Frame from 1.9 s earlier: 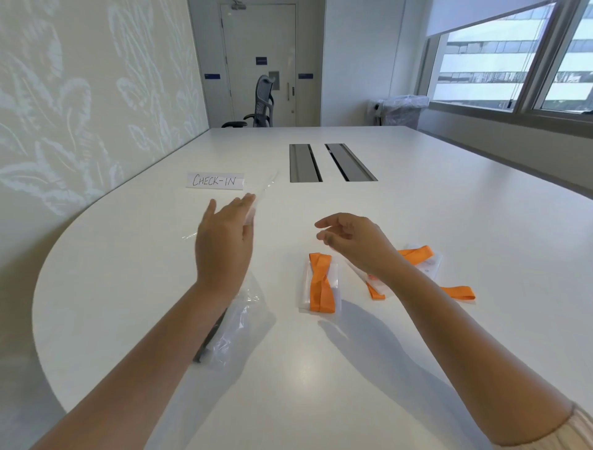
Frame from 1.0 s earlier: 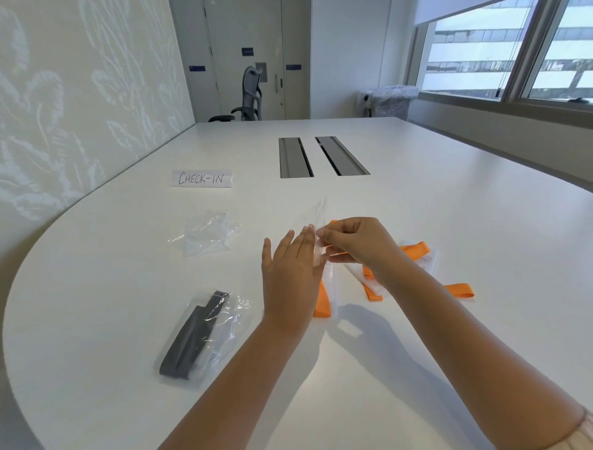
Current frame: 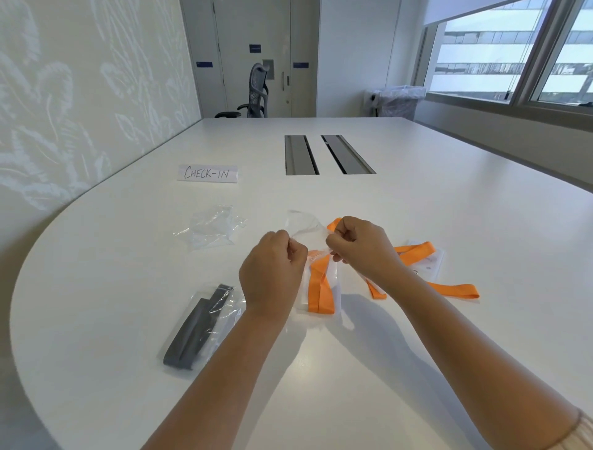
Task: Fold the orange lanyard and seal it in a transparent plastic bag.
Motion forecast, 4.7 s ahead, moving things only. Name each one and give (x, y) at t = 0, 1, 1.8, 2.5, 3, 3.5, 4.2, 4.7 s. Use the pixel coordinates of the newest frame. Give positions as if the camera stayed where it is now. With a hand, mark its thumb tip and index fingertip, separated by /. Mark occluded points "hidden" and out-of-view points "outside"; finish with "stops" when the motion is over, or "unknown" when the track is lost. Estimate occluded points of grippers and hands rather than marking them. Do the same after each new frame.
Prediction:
transparent plastic bag: (309, 237) (308, 227) (339, 260) (333, 264) (319, 251) (316, 251) (305, 304) (309, 285)
orange lanyard with badge holder: (320, 284) (320, 284) (320, 284) (320, 284) (320, 284) (320, 284) (347, 192) (321, 214)
left hand: (289, 246)/(287, 259) (311, 252)/(306, 266) (363, 284)/(326, 218) (360, 280)/(320, 217) (344, 266)/(304, 202) (336, 260)/(298, 200) (332, 253)/(280, 200) (328, 252)/(274, 203)
right hand: (332, 239)/(338, 246) (325, 244)/(321, 244) (339, 230)/(327, 221) (327, 239)/(322, 243) (338, 244)/(332, 240) (330, 260)/(327, 258) (380, 187)/(383, 186) (356, 199)/(363, 201)

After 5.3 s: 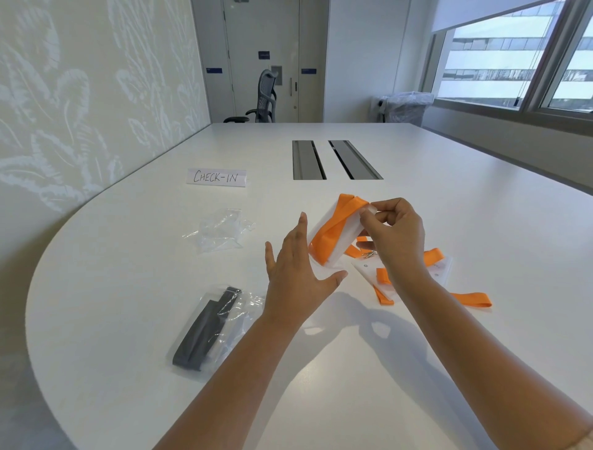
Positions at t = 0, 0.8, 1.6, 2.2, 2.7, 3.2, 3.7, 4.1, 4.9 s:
transparent plastic bag: (321, 269) (323, 304) (311, 283) (310, 286) (308, 276) (334, 269) (333, 340) (333, 340) (321, 252)
orange lanyard with badge holder: (337, 229) (333, 238) (310, 274) (307, 285) (304, 278) (330, 272) (331, 340) (331, 340) (318, 254)
left hand: (349, 268)/(302, 211) (302, 247)/(308, 251) (287, 234)/(296, 243) (299, 227)/(304, 235) (288, 221)/(292, 228) (324, 252)/(320, 237) (341, 271)/(329, 273) (338, 280)/(322, 288) (306, 247)/(306, 238)
right hand: (364, 209)/(373, 207) (361, 211)/(368, 213) (331, 245)/(340, 251) (331, 257)/(335, 260) (330, 254)/(339, 251) (339, 242)/(344, 240) (343, 258)/(348, 255) (341, 304)/(343, 296) (337, 230)/(338, 234)

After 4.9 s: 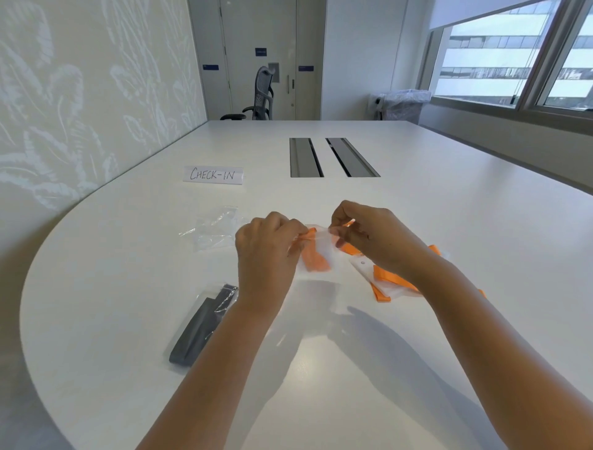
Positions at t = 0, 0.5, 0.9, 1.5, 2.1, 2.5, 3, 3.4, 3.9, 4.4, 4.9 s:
transparent plastic bag: (318, 249) (324, 270) (323, 271) (324, 273) (322, 276) (329, 273) (320, 258) (314, 270) (316, 274) (322, 282) (319, 286)
orange lanyard with badge holder: (315, 251) (320, 273) (320, 274) (321, 276) (320, 278) (326, 276) (320, 261) (314, 273) (316, 277) (321, 286) (318, 290)
left hand: (303, 244)/(303, 235) (314, 240)/(307, 237) (321, 242)/(312, 246) (318, 241)/(320, 242) (319, 238)/(311, 247) (320, 240)/(317, 250) (295, 230)/(299, 233) (291, 229)/(293, 229) (295, 241)/(300, 239) (306, 242)/(311, 245) (309, 237)/(312, 240)
right hand: (334, 227)/(335, 231) (328, 233)/(330, 238) (339, 243)/(335, 229) (340, 233)/(329, 235) (324, 239)/(321, 252) (334, 242)/(328, 243) (338, 228)/(332, 229) (331, 236)/(326, 241) (332, 241)/(329, 247) (306, 246)/(313, 248) (313, 247)/(318, 253)

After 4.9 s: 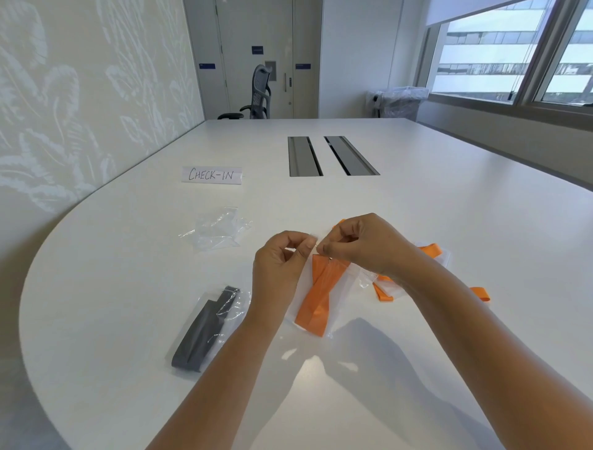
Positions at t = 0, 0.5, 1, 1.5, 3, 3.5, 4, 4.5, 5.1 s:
transparent plastic bag: (322, 287) (322, 291) (312, 286) (310, 291) (308, 293) (312, 289) (324, 286) (339, 275) (337, 281)
orange lanyard with badge holder: (321, 291) (321, 295) (312, 289) (308, 295) (307, 295) (312, 291) (323, 288) (337, 280) (335, 286)
left hand: (310, 238)/(314, 241) (335, 253)/(317, 274) (312, 244)/(312, 260) (315, 246)/(320, 255) (304, 243)/(306, 249) (309, 245)/(312, 244) (315, 246)/(317, 247) (320, 249)/(316, 248) (313, 245)/(309, 242)
right hand: (315, 247)/(320, 254) (316, 245)/(317, 248) (331, 245)/(330, 241) (316, 261)/(321, 259) (325, 254)/(327, 257) (328, 248)/(333, 256) (331, 245)/(335, 250) (333, 239)/(338, 247) (318, 242)/(320, 247)

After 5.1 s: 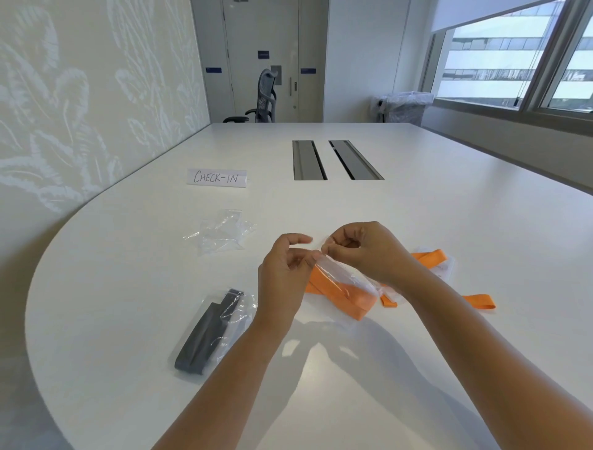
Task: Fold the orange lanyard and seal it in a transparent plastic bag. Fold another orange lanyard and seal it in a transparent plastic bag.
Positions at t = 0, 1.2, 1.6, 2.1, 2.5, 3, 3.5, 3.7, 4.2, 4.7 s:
transparent plastic bag: (341, 286) (318, 287) (315, 304) (313, 304) (269, 288) (174, 305) (172, 304) stops
orange lanyard with badge holder: (339, 290) (318, 288) (315, 305) (313, 305) (266, 288) (170, 304) stops
orange lanyard with name badge: (426, 264) (426, 264) (426, 264) (426, 264) (426, 264) (426, 264) (426, 264) (426, 264) (426, 264) (389, 238)
left hand: (317, 249)/(313, 246) (296, 245)/(294, 252) (311, 249)/(314, 262) (303, 245)/(305, 262) (257, 236)/(254, 263) (175, 259)/(170, 280) (209, 268)/(196, 251) (207, 269)/(198, 253) (306, 244)/(308, 236) (341, 253)/(347, 258)
right hand: (323, 246)/(324, 251) (322, 233)/(318, 251) (312, 247)/(311, 257) (309, 251)/(312, 260) (296, 235)/(295, 250) (301, 251)/(297, 256) (303, 254)/(299, 255) (305, 251)/(301, 252) (349, 277)/(371, 249) (360, 253)/(385, 230)

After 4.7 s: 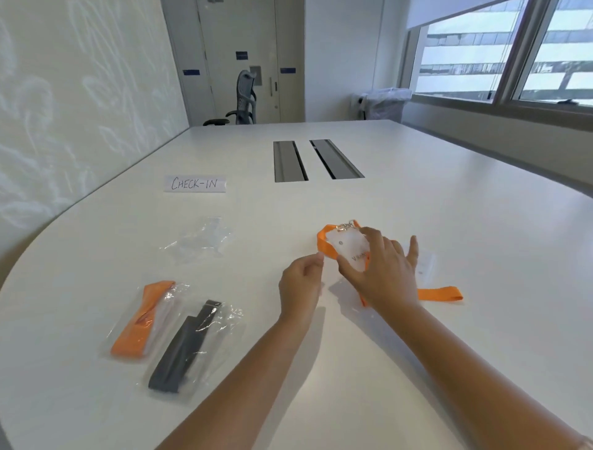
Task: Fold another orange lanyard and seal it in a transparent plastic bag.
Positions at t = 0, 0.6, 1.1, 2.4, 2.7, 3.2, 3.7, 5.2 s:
orange lanyard with name badge: (350, 247) (317, 248) (307, 255) (321, 279) (319, 296) (314, 296) (310, 279) (309, 263)
left hand: (320, 256)/(326, 261) (289, 238)/(295, 237) (299, 235)/(297, 230) (317, 243)/(316, 254) (325, 256)/(318, 263) (324, 260)/(309, 266) (297, 246)/(293, 248) (300, 239)/(306, 244)
right hand: (338, 255)/(363, 230) (357, 261)/(358, 230) (343, 240)/(339, 220) (351, 265)/(339, 274) (373, 246)/(354, 225) (356, 239)/(339, 217) (351, 249)/(331, 232) (316, 265)/(301, 264)

